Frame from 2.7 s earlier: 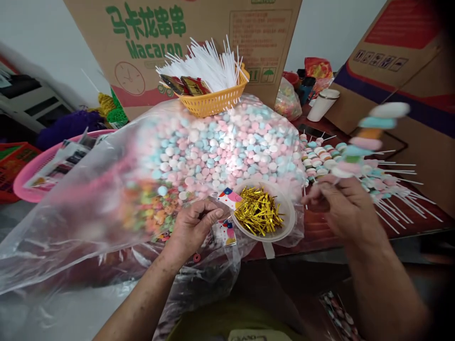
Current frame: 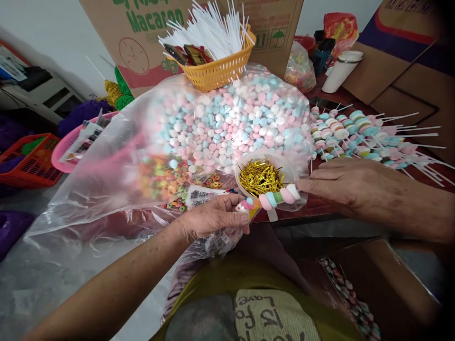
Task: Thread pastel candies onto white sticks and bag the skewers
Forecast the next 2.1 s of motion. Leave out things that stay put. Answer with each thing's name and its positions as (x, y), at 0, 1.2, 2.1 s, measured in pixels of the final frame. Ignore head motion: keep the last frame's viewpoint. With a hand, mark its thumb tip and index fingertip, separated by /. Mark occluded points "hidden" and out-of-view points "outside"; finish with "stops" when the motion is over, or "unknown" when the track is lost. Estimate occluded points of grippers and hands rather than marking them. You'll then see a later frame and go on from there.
pastel candy skewer: (274, 199) (241, 200) (229, 202)
small clear printed candy bag: (235, 218) (210, 210) (212, 212)
left hand: (255, 217)/(252, 214) (219, 230)/(218, 226) (234, 234)/(226, 221)
right hand: (319, 187)/(303, 194) (277, 195)/(270, 201) (261, 193)/(260, 199)

